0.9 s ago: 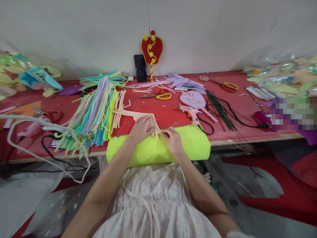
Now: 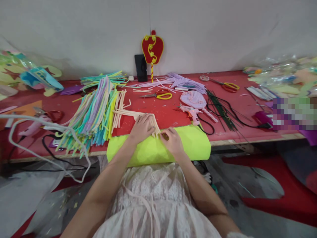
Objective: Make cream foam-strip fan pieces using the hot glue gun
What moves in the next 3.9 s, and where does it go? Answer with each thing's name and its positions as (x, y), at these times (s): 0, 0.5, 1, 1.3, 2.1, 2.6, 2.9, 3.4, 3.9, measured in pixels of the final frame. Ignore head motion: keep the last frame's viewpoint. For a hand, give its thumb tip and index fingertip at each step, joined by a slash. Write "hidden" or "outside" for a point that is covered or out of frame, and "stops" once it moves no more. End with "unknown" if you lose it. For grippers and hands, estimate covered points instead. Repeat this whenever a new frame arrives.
right hand: (162, 135)/(161, 135) (163, 124)/(159, 123) (157, 123)/(154, 122) (157, 123)/(155, 123) (157, 126)/(157, 126) (157, 126)/(157, 126) (158, 125)/(158, 125) (157, 127)/(159, 127) (157, 127)/(159, 128)

